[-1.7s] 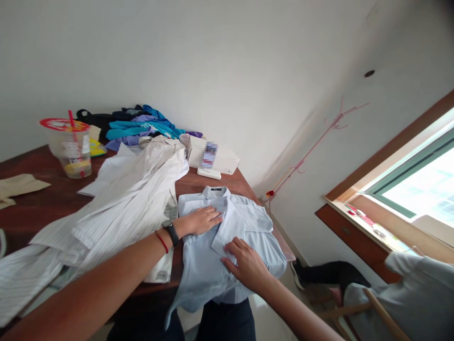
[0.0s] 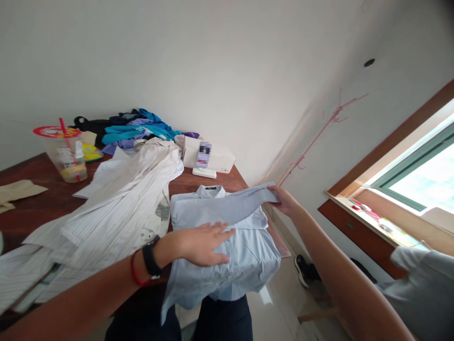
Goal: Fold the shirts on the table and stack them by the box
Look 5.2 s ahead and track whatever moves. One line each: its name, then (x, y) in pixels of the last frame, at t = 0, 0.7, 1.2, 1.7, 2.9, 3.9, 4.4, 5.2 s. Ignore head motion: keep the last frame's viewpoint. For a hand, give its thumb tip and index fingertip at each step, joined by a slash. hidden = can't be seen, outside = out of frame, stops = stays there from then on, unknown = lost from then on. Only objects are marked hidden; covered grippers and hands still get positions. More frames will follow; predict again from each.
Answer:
left hand: (226, 260)/(235, 231) (199, 212)/(195, 200) (200, 232)/(206, 218) (206, 230)/(197, 218) (205, 238)/(194, 233) (200, 225)/(200, 211) (201, 216)/(201, 203) (202, 203)/(201, 193)
right hand: (267, 188)/(267, 188) (268, 166)/(264, 166) (254, 212)/(255, 216) (260, 212)/(259, 214) (265, 214)/(262, 212) (264, 212)/(260, 208) (244, 210)/(247, 203) (241, 200)/(243, 194)

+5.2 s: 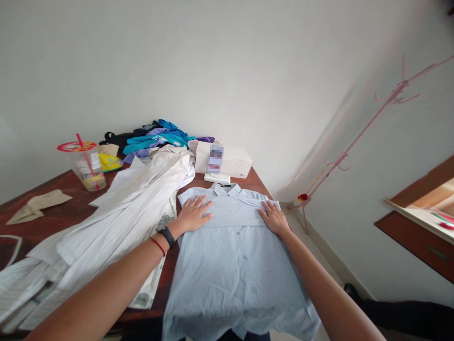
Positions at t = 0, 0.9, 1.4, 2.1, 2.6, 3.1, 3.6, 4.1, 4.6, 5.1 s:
light blue button-up shirt: (231, 248) (229, 250) (231, 250) (233, 250) (232, 248) (232, 252) (234, 252) (223, 255) (222, 255) (226, 259)
right hand: (259, 210)/(263, 202) (260, 209)/(263, 202) (271, 206)/(275, 199) (282, 213)/(283, 211) (279, 212)/(281, 211) (281, 212)/(279, 210) (271, 199)/(273, 193) (231, 214)/(227, 204) (264, 253)/(266, 240) (282, 280)/(286, 278)

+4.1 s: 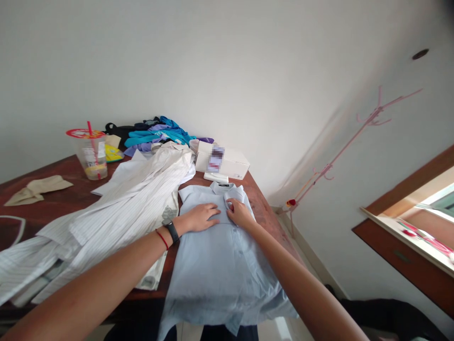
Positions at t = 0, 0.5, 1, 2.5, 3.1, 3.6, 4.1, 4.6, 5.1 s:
light blue button-up shirt: (221, 248) (221, 248) (225, 250) (223, 250) (225, 248) (222, 248) (220, 249) (225, 250) (240, 250)
right hand: (230, 211)/(226, 201) (259, 246)/(261, 235) (275, 268)/(278, 267) (259, 310)/(257, 311) (250, 306)/(252, 317) (266, 269)/(266, 255) (263, 281)/(263, 265) (269, 299)/(268, 273) (306, 263)/(299, 255)

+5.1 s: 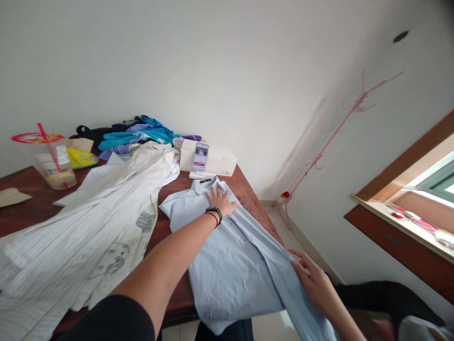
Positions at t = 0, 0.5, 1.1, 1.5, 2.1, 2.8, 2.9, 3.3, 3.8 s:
light blue button-up shirt: (227, 251) (225, 257) (216, 253) (216, 252) (221, 250) (231, 241) (231, 241) (234, 233) (235, 235)
left hand: (238, 202)/(226, 191) (213, 211)/(201, 195) (210, 213)/(212, 198) (210, 212)/(210, 199) (155, 289)/(176, 268) (173, 231)/(174, 238) (176, 224)/(176, 231) (180, 215)/(178, 223) (190, 206)/(188, 206)
right hand: (293, 260)/(287, 251) (281, 233)/(282, 238) (237, 229)/(239, 216) (257, 236)/(260, 225) (236, 294)/(235, 292) (209, 296)/(216, 257) (216, 284)/(220, 252) (276, 287)/(267, 265) (306, 265)/(307, 274)

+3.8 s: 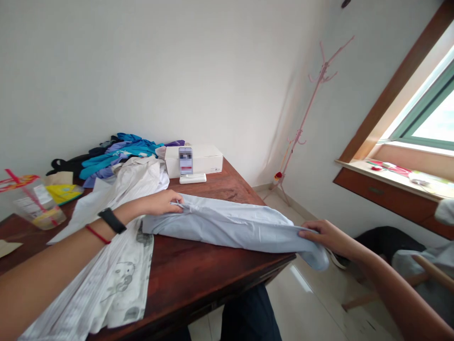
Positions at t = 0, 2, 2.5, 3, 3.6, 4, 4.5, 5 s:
light blue button-up shirt: (231, 225) (232, 223) (234, 224) (216, 219) (206, 218) (206, 217) (207, 218) (243, 246)
left hand: (183, 210)/(181, 211) (213, 218)/(208, 203) (213, 219)/(216, 201) (238, 229)/(238, 202) (236, 206)/(232, 195) (217, 201)/(224, 197) (216, 201)/(232, 198) (247, 226)/(270, 236)
right hand: (296, 234)/(300, 241) (287, 229)/(290, 231) (290, 213)/(291, 214) (249, 200)/(252, 199) (233, 184)/(232, 186) (246, 206)/(243, 190) (238, 193)/(238, 197) (293, 220)/(289, 229)

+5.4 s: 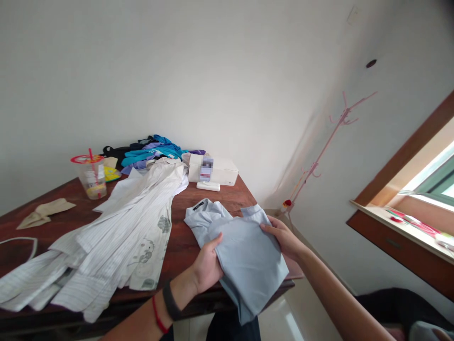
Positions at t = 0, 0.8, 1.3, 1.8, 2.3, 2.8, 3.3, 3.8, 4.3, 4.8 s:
light blue button-up shirt: (238, 251) (235, 250) (236, 253) (237, 252) (238, 247) (231, 243) (229, 242) (231, 243) (233, 243) (233, 251)
left hand: (225, 233)/(240, 234) (218, 253)/(216, 236) (219, 257)/(218, 227) (217, 290)/(243, 262) (218, 283)/(235, 248) (200, 262)/(204, 249) (211, 275)/(205, 265) (206, 276)/(202, 277) (212, 279)/(202, 282) (207, 292)/(196, 284)
right hand: (260, 226)/(254, 222) (246, 224)/(239, 226) (251, 237)/(249, 239) (270, 245)/(263, 246) (273, 274)/(265, 260) (263, 280)/(260, 264) (260, 285)/(259, 266) (262, 286)/(258, 269) (264, 287)/(259, 269) (257, 298)/(258, 274)

